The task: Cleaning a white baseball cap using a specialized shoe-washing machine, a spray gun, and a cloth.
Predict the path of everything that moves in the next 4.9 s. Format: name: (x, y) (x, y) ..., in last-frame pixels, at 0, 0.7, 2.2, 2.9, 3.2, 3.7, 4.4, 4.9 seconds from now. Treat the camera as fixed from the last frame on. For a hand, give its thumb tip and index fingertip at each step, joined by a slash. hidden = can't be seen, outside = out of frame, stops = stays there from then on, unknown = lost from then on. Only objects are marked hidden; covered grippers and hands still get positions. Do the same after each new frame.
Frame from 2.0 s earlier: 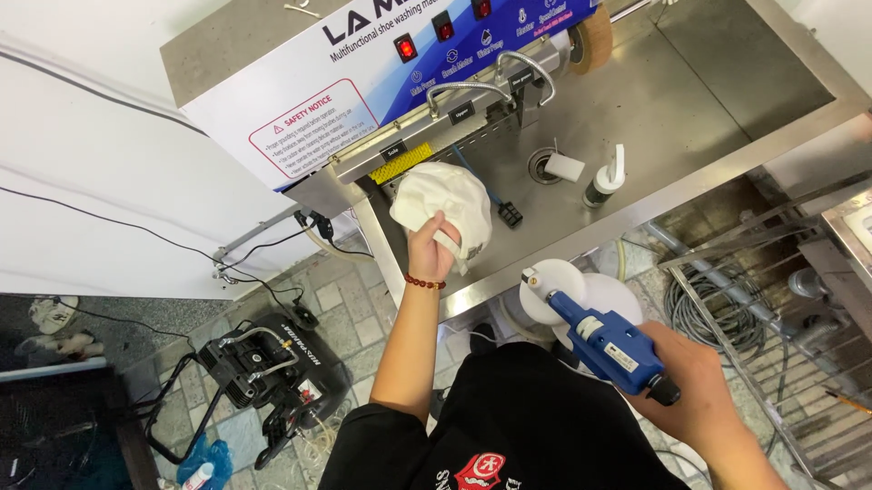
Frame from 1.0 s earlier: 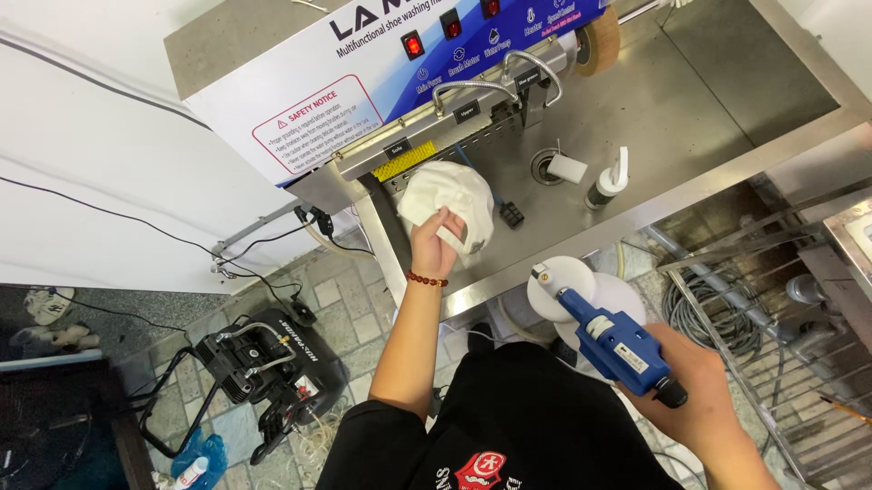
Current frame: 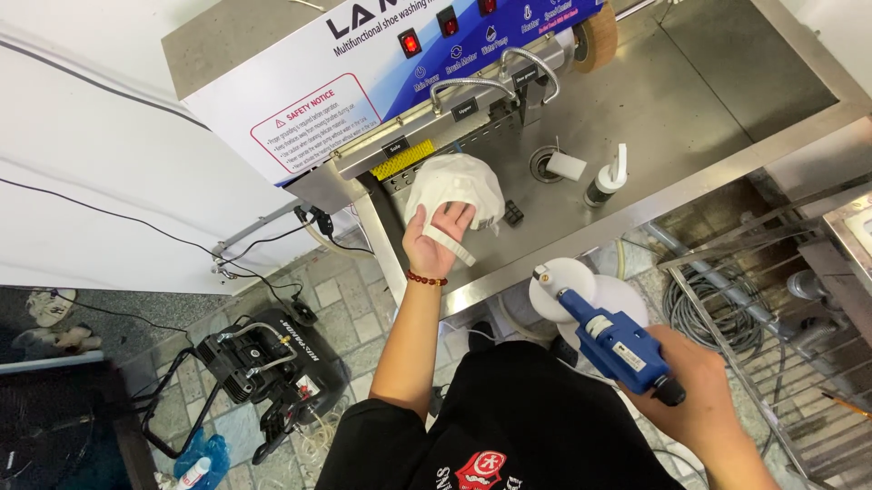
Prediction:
white baseball cap: (455, 192) (455, 190) (467, 200) (449, 185) (433, 187) (418, 187) (461, 233) (439, 173)
blue spray gun with white bottle: (604, 333) (602, 325) (600, 324) (604, 331) (595, 338) (594, 336) (608, 329) (596, 273)
left hand: (418, 206)/(448, 186) (423, 210)/(446, 191) (429, 214)/(444, 223) (402, 197)/(429, 168) (450, 207)/(438, 181) (449, 186)/(435, 187) (456, 230)/(453, 250) (400, 198)/(410, 170)
right hand: (619, 380)/(635, 344) (616, 373)/(630, 334) (613, 369)/(625, 332) (619, 380)/(631, 339) (610, 387)/(620, 350) (610, 384)/(622, 349) (615, 379)/(630, 344) (578, 313)/(586, 297)

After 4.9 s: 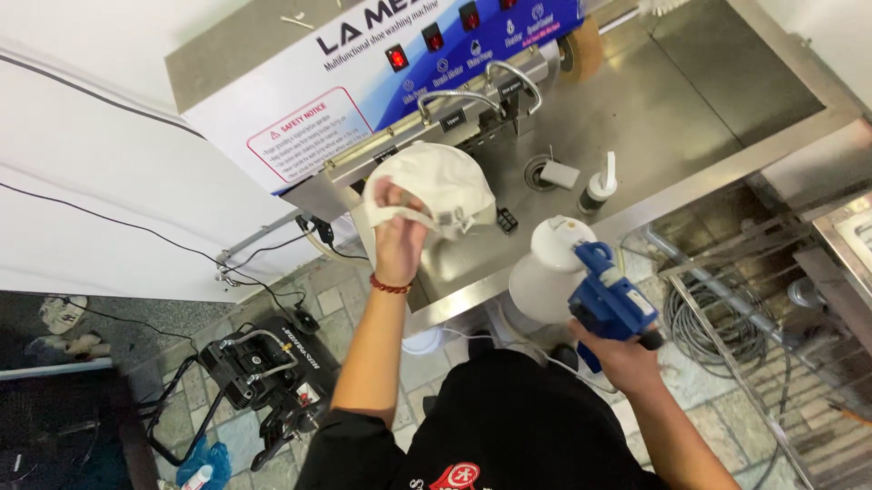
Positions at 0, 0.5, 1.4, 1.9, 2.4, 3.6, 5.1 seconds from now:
white baseball cap: (436, 186) (456, 205) (449, 215) (421, 198) (433, 208) (419, 212) (433, 211)
blue spray gun with white bottle: (591, 286) (615, 306) (606, 334) (592, 349) (590, 352) (589, 352) (602, 353)
left hand: (398, 210)/(408, 183) (448, 210)/(450, 192) (449, 198)/(443, 195) (440, 192)/(432, 194) (445, 204)/(438, 204) (449, 220)/(442, 222) (436, 221)/(432, 222)
right hand: (574, 326)/(582, 310) (597, 346)/(606, 329) (603, 376)/(616, 340) (603, 399)/(609, 356) (602, 401)/(608, 355) (599, 400)/(606, 358) (610, 404)/(619, 347)

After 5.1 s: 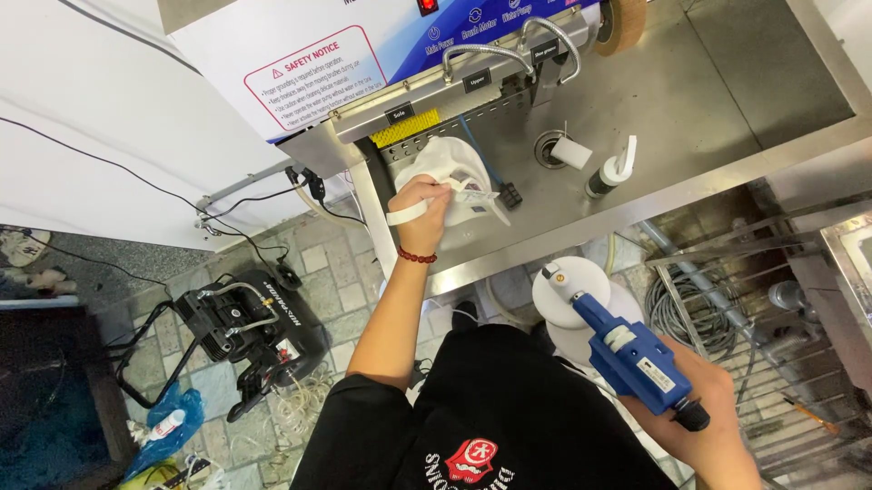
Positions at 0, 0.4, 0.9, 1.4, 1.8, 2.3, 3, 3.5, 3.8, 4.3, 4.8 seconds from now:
white baseball cap: (447, 177) (447, 175) (443, 174) (440, 175) (443, 175) (464, 183) (461, 179) (458, 179) (453, 202) (464, 182) (461, 180)
blue spray gun with white bottle: (619, 343) (617, 346) (617, 345) (617, 343) (619, 330) (613, 340) (598, 348) (603, 348) stops
left hand: (450, 188)/(445, 190) (450, 191)/(446, 190) (455, 193)/(449, 195) (459, 195)/(452, 198) (457, 193)/(449, 195) (447, 197)/(441, 167) (411, 178)/(426, 152) (422, 176)/(430, 154) (454, 178)/(440, 152) (453, 185)/(436, 137) (447, 180)/(433, 130)
right hand: (622, 394)/(638, 339) (617, 391)/(635, 337) (621, 395)/(641, 336) (621, 394)/(640, 337) (619, 384)/(639, 334) (619, 391)/(632, 341) (619, 395)/(621, 354) stops

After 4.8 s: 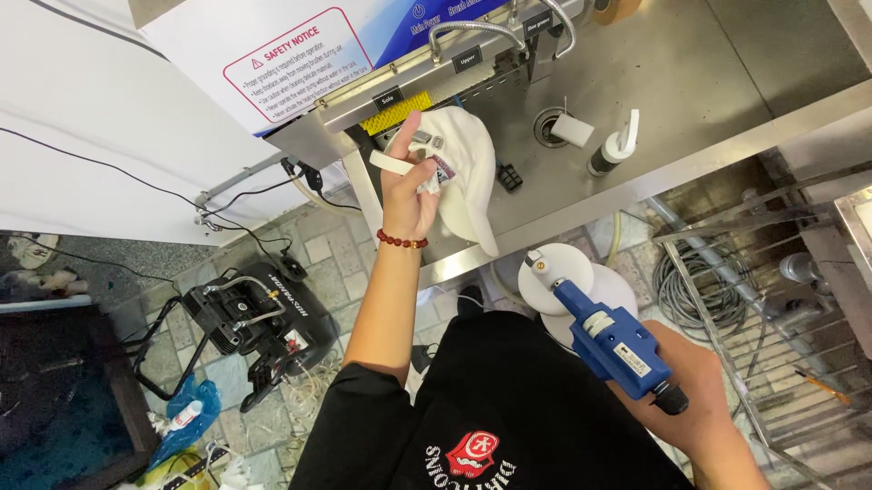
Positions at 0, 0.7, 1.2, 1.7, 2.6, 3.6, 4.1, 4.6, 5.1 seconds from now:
blue spray gun with white bottle: (601, 329) (597, 329) (598, 327) (594, 329) (606, 329) (617, 320) (605, 326) (592, 315) (602, 326)
left hand: (434, 166)/(418, 114) (426, 153)/(408, 109) (424, 154)/(407, 109) (415, 155)/(404, 110) (418, 164)/(412, 120) (410, 176)/(421, 122) (410, 170)/(407, 116) (415, 168)/(408, 118) (421, 158)/(442, 131)
right hand: (612, 378)/(617, 337) (607, 377)/(618, 345) (610, 378)/(618, 340) (606, 377)/(615, 338) (616, 379)/(623, 336) (625, 371)/(635, 334) (625, 382)/(630, 344) (610, 372)/(619, 335) (616, 377)/(626, 333)

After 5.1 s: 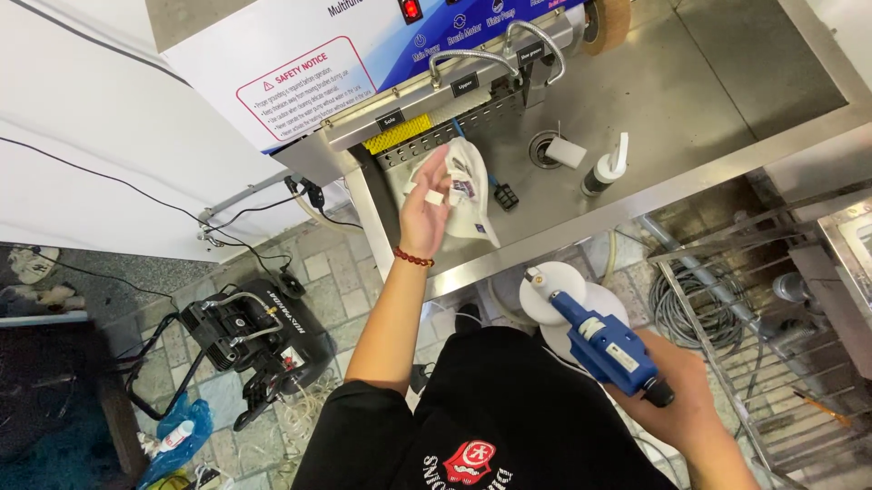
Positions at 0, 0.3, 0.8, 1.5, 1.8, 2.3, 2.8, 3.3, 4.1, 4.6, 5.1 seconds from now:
white baseball cap: (456, 191) (457, 198) (476, 247) (467, 195) (474, 233) (475, 224) (482, 219) (468, 156) (439, 172) (429, 173) (432, 176)
blue spray gun with white bottle: (594, 335) (596, 325) (589, 302) (579, 288) (588, 295) (610, 343) (610, 337) (565, 327) (571, 333) (567, 342) (572, 343)
left hand: (422, 174)/(442, 150) (444, 185)/(459, 172) (467, 224)/(472, 236) (443, 255)/(456, 262) (455, 275)/(455, 287) (465, 246)/(457, 234) (478, 213)/(482, 221) (427, 162)/(453, 148) (406, 184)/(433, 163) (397, 186)/(423, 166) (404, 186)/(432, 169)
right hand: (608, 384)/(617, 341) (604, 377)/(611, 337) (589, 349)/(601, 332) (574, 327)/(581, 306) (583, 338)/(589, 326) (599, 381)/(605, 379) (595, 379)/(606, 365) (578, 373)/(589, 339) (590, 380)/(599, 345) (589, 391)/(594, 355) (588, 392)/(596, 354)

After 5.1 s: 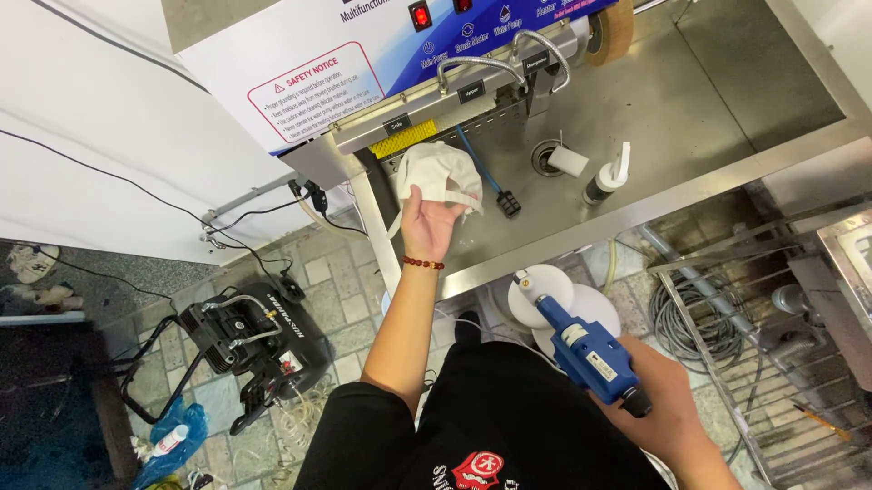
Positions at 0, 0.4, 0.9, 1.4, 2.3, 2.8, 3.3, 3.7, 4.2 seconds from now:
white baseball cap: (439, 176) (441, 174) (438, 177) (444, 172) (433, 168) (431, 169) (458, 189) (462, 230) (449, 239)
blue spray gun with white bottle: (578, 342) (577, 344) (578, 343) (572, 341) (583, 335) (595, 332) (598, 330) (598, 325) (589, 323)
left hand: (411, 185)/(439, 169) (412, 184)/(437, 166) (421, 185)/(422, 166) (419, 185)/(427, 167) (408, 182)/(420, 169) (402, 183)/(415, 165) (423, 182)/(441, 170) (457, 212)/(442, 214) (430, 229)/(434, 229)
right hand: (593, 390)/(601, 352) (596, 392)/(604, 355) (596, 393)/(605, 354) (592, 389)/(599, 350) (597, 387)/(608, 353) (607, 384)/(621, 351) (608, 383)/(622, 347) (607, 378)/(622, 343) (603, 374)/(614, 344)

